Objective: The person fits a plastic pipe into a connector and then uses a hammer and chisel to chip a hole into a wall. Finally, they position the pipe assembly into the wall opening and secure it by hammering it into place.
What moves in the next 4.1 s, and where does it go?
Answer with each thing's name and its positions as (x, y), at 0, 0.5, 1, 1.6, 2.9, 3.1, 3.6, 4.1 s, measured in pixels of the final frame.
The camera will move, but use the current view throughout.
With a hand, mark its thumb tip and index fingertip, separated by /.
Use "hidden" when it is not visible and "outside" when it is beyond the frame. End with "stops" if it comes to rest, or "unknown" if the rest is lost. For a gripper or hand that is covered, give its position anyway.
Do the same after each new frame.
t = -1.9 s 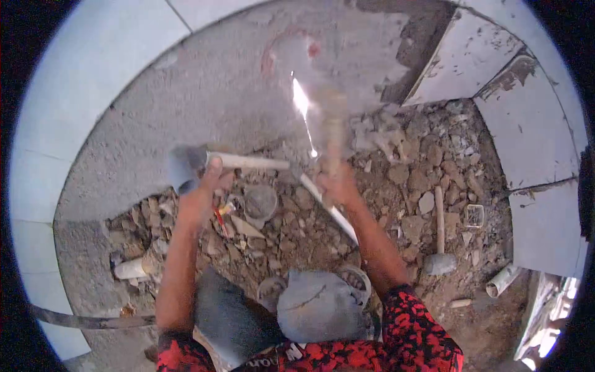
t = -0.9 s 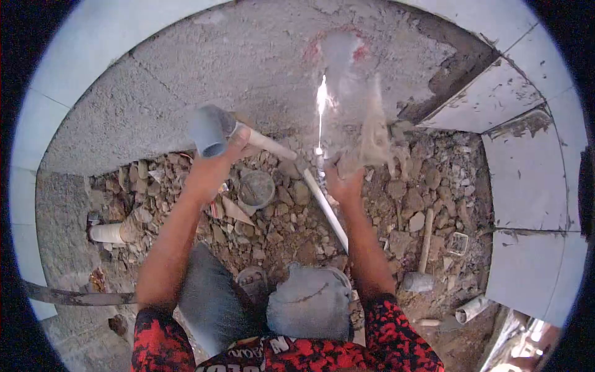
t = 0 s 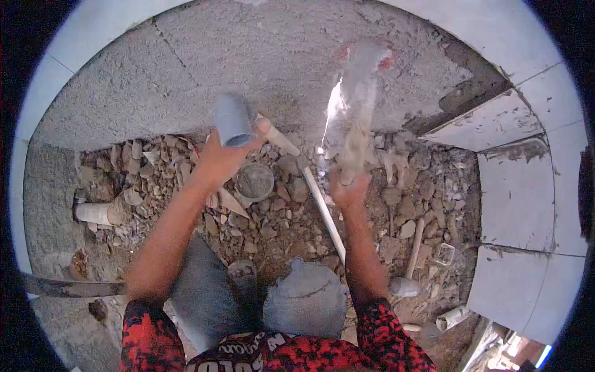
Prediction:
white plastic pipe assembly with gray elbows: (299, 156) (291, 159) (299, 164) (280, 142) (324, 162) (330, 165) (327, 164) (306, 159)
wooden-handled hatchet hammer: (358, 141) (342, 137) (341, 134) (298, 178) (325, 164) (337, 146) (336, 164) (366, 173)
left hand: (267, 130)/(252, 128) (269, 132)/(257, 128) (261, 132)/(250, 130) (267, 131)/(249, 128) (263, 126)/(256, 131) (267, 121)/(263, 119) (262, 121)/(260, 123) (265, 123)/(253, 124)
right hand: (333, 166)/(342, 157) (327, 166)/(340, 151) (326, 161)/(337, 151) (318, 174)/(328, 163) (323, 179)/(328, 168) (328, 176)/(334, 168) (327, 186)/(335, 180) (332, 179)/(336, 170)

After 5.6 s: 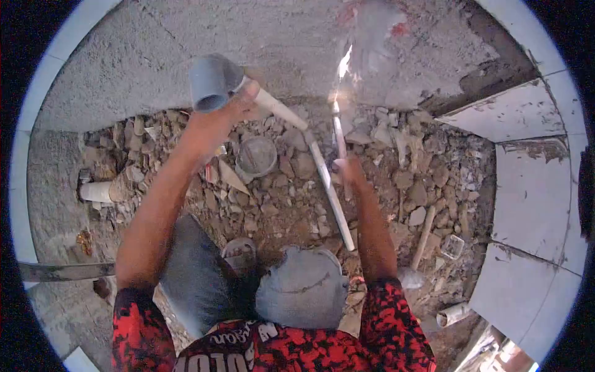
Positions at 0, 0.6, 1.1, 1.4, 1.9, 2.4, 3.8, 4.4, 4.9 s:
white plastic pipe assembly with gray elbows: (306, 131) (324, 128) (321, 128) (309, 127) (282, 127) (267, 129) (297, 126) (302, 126) (317, 131)
wooden-handled hatchet hammer: (339, 141) (377, 137) (397, 146) (345, 150) (340, 150) (339, 150) (335, 158) (341, 144) (334, 166)
left hand: (254, 92)/(247, 99) (252, 89)/(248, 94) (256, 90)/(254, 90) (249, 93)/(233, 94) (254, 92)/(246, 93) (253, 93)/(250, 88) (256, 90)/(245, 91) (256, 95)/(242, 98) (256, 91)/(248, 98)
right hand: (342, 153)/(340, 154) (339, 152)/(345, 147) (352, 146)/(354, 146) (331, 171)/(335, 168) (326, 157)/(327, 161) (324, 166)/(325, 164) (334, 178)/(340, 169) (342, 169)/(349, 156) (344, 194)/(354, 185)

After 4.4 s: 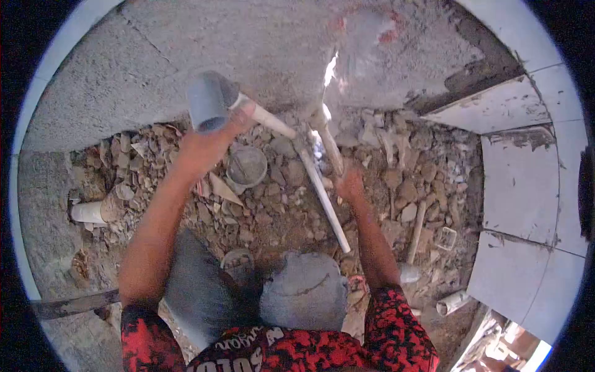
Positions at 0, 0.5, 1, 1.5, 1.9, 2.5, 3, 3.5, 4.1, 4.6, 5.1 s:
white plastic pipe assembly with gray elbows: (297, 139) (316, 144) (363, 141) (345, 141) (336, 145) (344, 141) (334, 142) (335, 142) (332, 155) (313, 142) (303, 139)
wooden-handled hatchet hammer: (330, 149) (325, 171) (369, 219) (402, 207) (402, 207) (402, 207) (402, 207) (402, 207) (392, 195) (393, 202) (393, 202)
left hand: (250, 111)/(234, 112) (250, 108)/(240, 113) (361, 65)/(328, 63) (373, 55)/(347, 46) (366, 66)/(347, 57) (364, 65)/(348, 49) (353, 69)/(337, 66) (354, 76)/(337, 71) (294, 88)/(273, 83) (257, 78)/(256, 75) (262, 72)/(264, 56)
right hand: (332, 174)/(339, 160) (336, 198)/(345, 188) (358, 227)/(370, 211) (331, 222)/(340, 205) (335, 215)/(339, 202) (371, 212)/(377, 199) (338, 226)/(346, 209) (339, 227)/(345, 210) (389, 212)/(396, 197) (356, 240)/(361, 229) (353, 322)/(356, 322)

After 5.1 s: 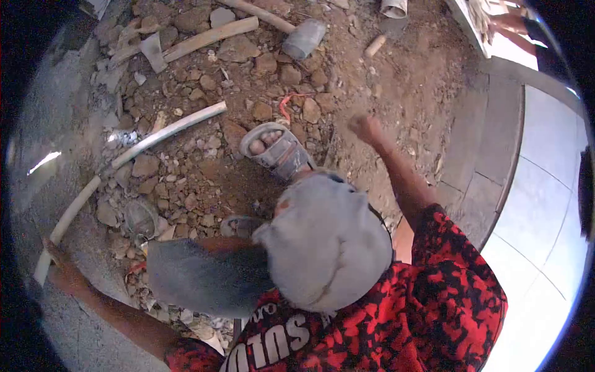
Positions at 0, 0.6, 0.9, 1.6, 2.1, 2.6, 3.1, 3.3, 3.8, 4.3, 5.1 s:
white plastic pipe assembly with gray elbows: (104, 174) (87, 199) (98, 194) (83, 257) stops
wooden-handled hatchet hammer: (195, 43) (195, 43) (195, 43) (195, 43) (187, 48) (147, 36) (63, 166) (83, 138) (86, 178) (111, 186) (109, 197)
thin dark metal chisel: hidden (351, 98) (299, 102) (64, 194) hidden hidden hidden hidden hidden hidden hidden
left hand: (58, 247)/(49, 246) (96, 266)/(97, 266) (129, 273)/(130, 262) (44, 184)/(53, 164) unknown
right hand: (346, 125)/(349, 120) (363, 76)/(364, 73) (154, 42)/(152, 28) (94, 194)/(70, 187) (209, 49)/(200, 37) (158, 82)/(145, 50) (96, 196)/(60, 151) (108, 200)/(76, 186) (78, 183)/(50, 177) (78, 203)/(49, 206) (60, 190)/(31, 183)

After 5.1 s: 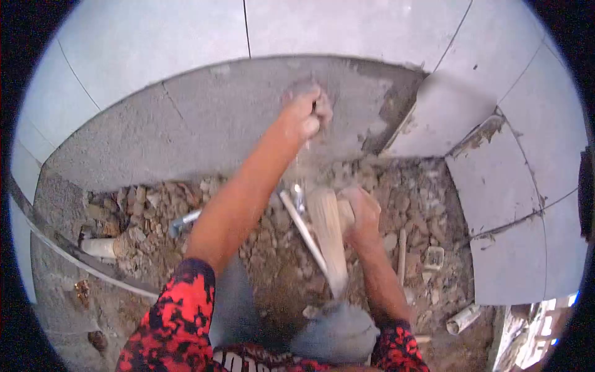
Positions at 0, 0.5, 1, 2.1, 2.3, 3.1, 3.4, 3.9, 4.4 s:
wooden-handled hatchet hammer: (333, 223) (338, 170) (399, 226) (414, 255) (397, 208) (414, 192) (439, 238) (373, 153) (437, 232)
thin dark metal chisel: (314, 108) (317, 110) (347, 71) (345, 121) (346, 119) (364, 114) (357, 111) (346, 111) (346, 112)
left hand: (317, 82)/(316, 86) (320, 90)/(325, 96) (331, 74)/(339, 79) (339, 102)/(347, 102) (337, 99)/(345, 100) (353, 93)/(360, 97) (347, 93)/(355, 96) (342, 91)/(352, 95) (340, 94)/(349, 97)
right hand: (339, 193)/(346, 173) (343, 185)/(351, 167) (370, 232)/(381, 224) (376, 229)/(377, 229) (365, 193)/(371, 193) (373, 181)/(376, 176) (396, 202)/(391, 187) (355, 178)/(369, 163) (378, 190)/(377, 181)

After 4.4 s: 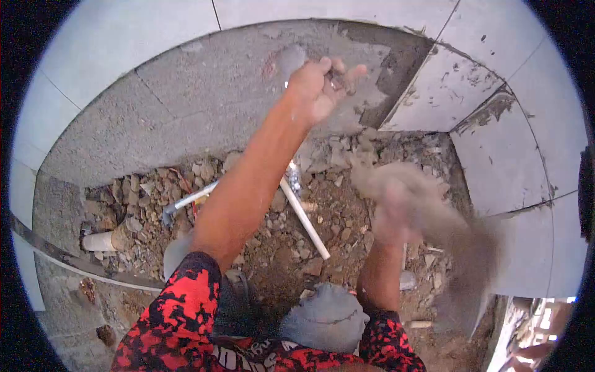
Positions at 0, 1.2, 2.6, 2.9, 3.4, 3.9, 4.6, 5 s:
wooden-handled hatchet hammer: (442, 223) (412, 211) (438, 200) (342, 128) (405, 148) (469, 244) (379, 150) (347, 195)
thin dark metal chisel: (334, 81) hidden (303, 75) (296, 73) (296, 67) (297, 66) (295, 65) (300, 61)
left hand: (326, 60)/(337, 63) (317, 90)/(326, 90) (283, 50)/(301, 49) (283, 48)/(296, 49) (281, 48)/(294, 47) (279, 48)/(300, 47) (274, 49)/(293, 52) (275, 44)/(291, 50)
right hand: (370, 173)/(371, 161) (375, 214)/(381, 211) (355, 182)/(373, 153) (327, 157)/(340, 140) (346, 159)/(361, 139) (354, 184)/(360, 171) (338, 170)/(350, 157) (332, 208)/(343, 204)

